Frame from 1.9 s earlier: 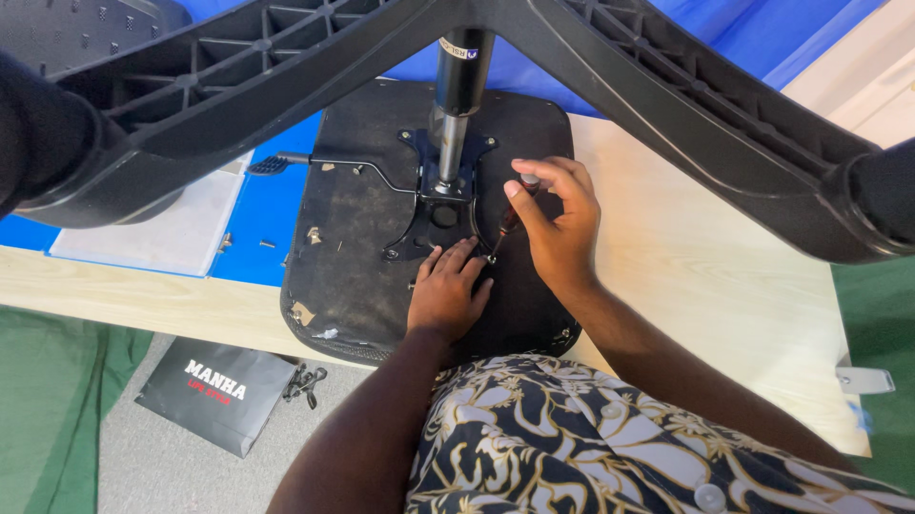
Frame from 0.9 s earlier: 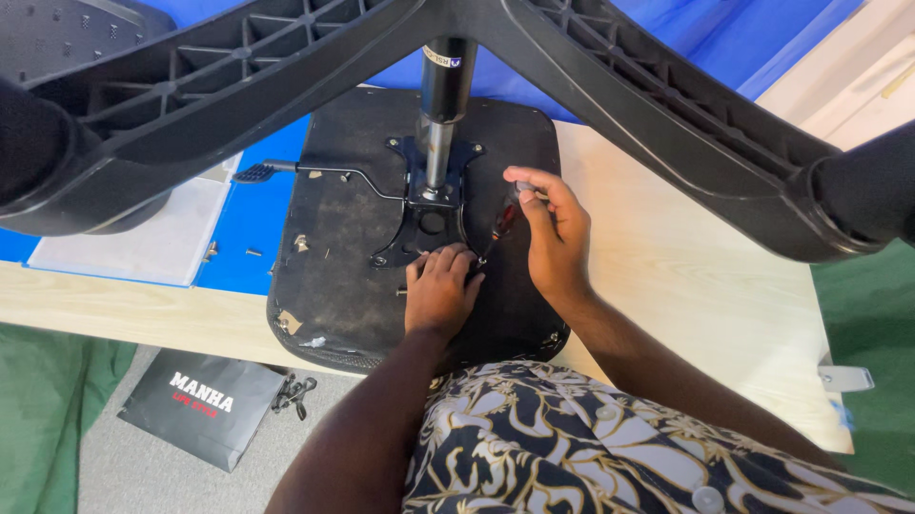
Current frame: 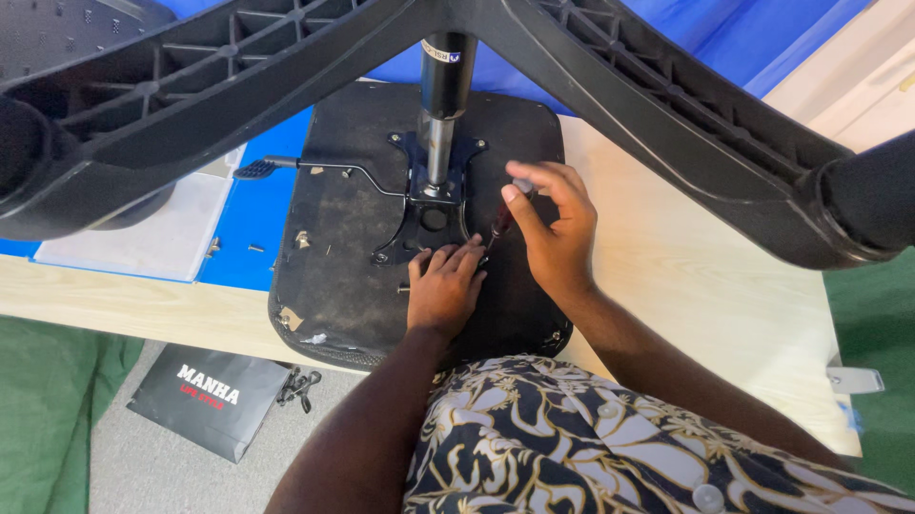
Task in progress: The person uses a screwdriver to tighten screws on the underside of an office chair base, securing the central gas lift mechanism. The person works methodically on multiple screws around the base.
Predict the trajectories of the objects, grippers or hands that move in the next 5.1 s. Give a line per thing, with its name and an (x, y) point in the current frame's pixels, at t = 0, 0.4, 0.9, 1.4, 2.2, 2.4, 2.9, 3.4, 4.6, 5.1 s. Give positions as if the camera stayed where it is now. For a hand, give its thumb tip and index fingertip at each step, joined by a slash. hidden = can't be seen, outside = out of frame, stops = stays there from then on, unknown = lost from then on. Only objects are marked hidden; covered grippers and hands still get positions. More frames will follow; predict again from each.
screwdriver with dark red handle: (503, 220) (503, 229) (523, 232) (550, 234) (569, 241) (575, 244) (576, 277) (575, 281) (567, 271) (555, 275)
small metal screw: (485, 258) (488, 262) (486, 267) (484, 274) hidden hidden hidden hidden hidden (520, 289)
left hand: (481, 276)/(480, 249) (482, 276)/(479, 264) (482, 274)/(479, 267) (481, 276)/(478, 265) (449, 264)/(447, 226) (451, 262)/(448, 224) (463, 264)/(445, 223) (466, 270)/(444, 231) (452, 276)/(428, 235) (489, 288)/(472, 248)
right hand: (509, 192)/(514, 169) (517, 194)/(497, 186) (553, 195)/(523, 202) (588, 194)/(554, 201) (592, 217)/(594, 207) (599, 222)/(601, 213) (598, 253)/(600, 243) (595, 259)/(599, 253) (586, 244)/(591, 240) (561, 253)/(567, 248)

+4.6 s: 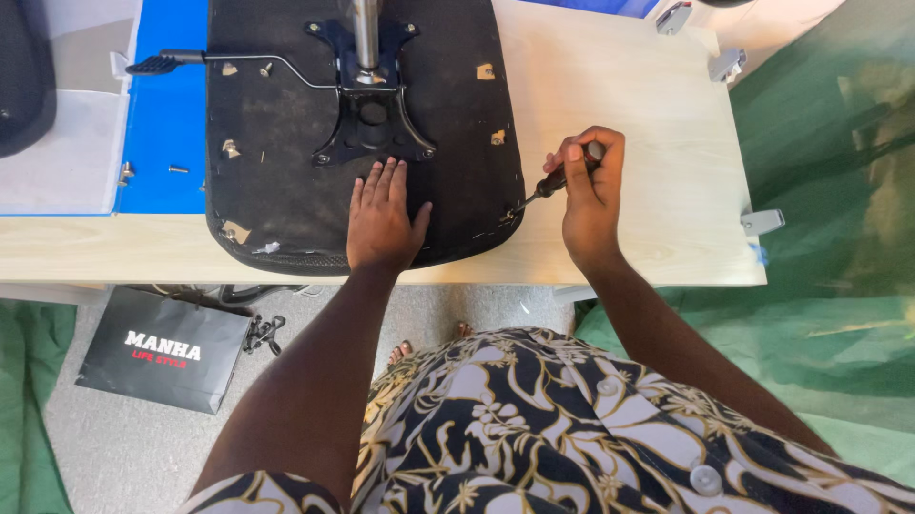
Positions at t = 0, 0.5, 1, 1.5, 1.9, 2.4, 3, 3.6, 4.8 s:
screwdriver with dark red handle: (553, 180) (542, 185) (549, 158) (432, 126) (394, 47) (453, 15) (445, 11) (434, 6) (431, 10)
black office chair seat with gas lift and wheeled base: (362, 110) (362, 110) (362, 110) (362, 110) (362, 110) (362, 110) (362, 110) (384, 71) (386, 79)
left hand: (427, 203)/(397, 160) (468, 212)/(447, 171) (479, 215)/(478, 184) (415, 169)/(406, 160) (367, 85)/(336, 47) (401, 66)/(406, 41) (406, 89)/(410, 47) (387, 94)/(401, 48) (392, 100)/(398, 53)
right hand: (573, 148)/(577, 144) (547, 160)/(552, 154) (515, 144)/(534, 163) (417, 103)/(421, 108) (393, 37)/(404, 18) outside outside outside outside

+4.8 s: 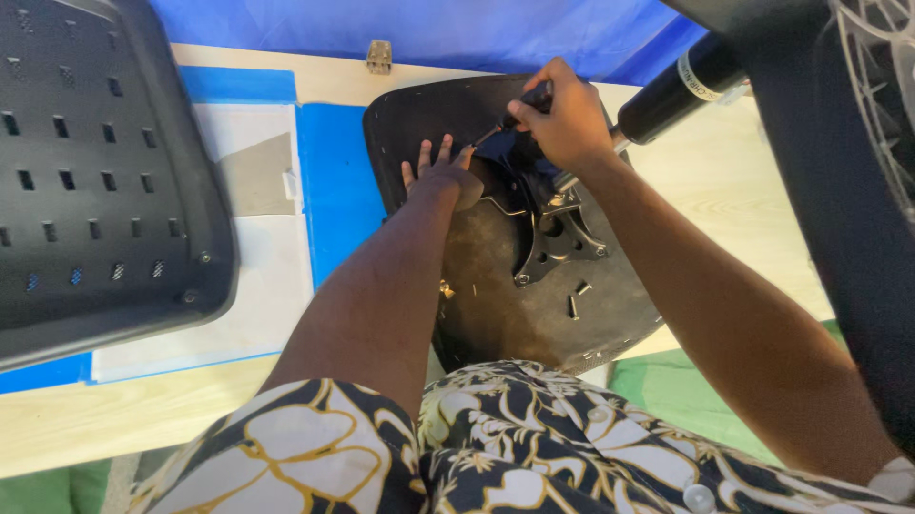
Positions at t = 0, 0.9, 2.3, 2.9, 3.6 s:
screwdriver with dark red handle: (513, 119) (509, 114) (492, 128) stops
left hand: (466, 189)/(470, 145) (474, 197)/(466, 157) (466, 198)/(457, 159) (469, 200)/(459, 157) (470, 194)/(460, 165)
right hand: (513, 107)/(532, 92) (523, 121)/(511, 103) (493, 119)/(513, 95) (502, 134)/(509, 129) (495, 112)/(513, 82)

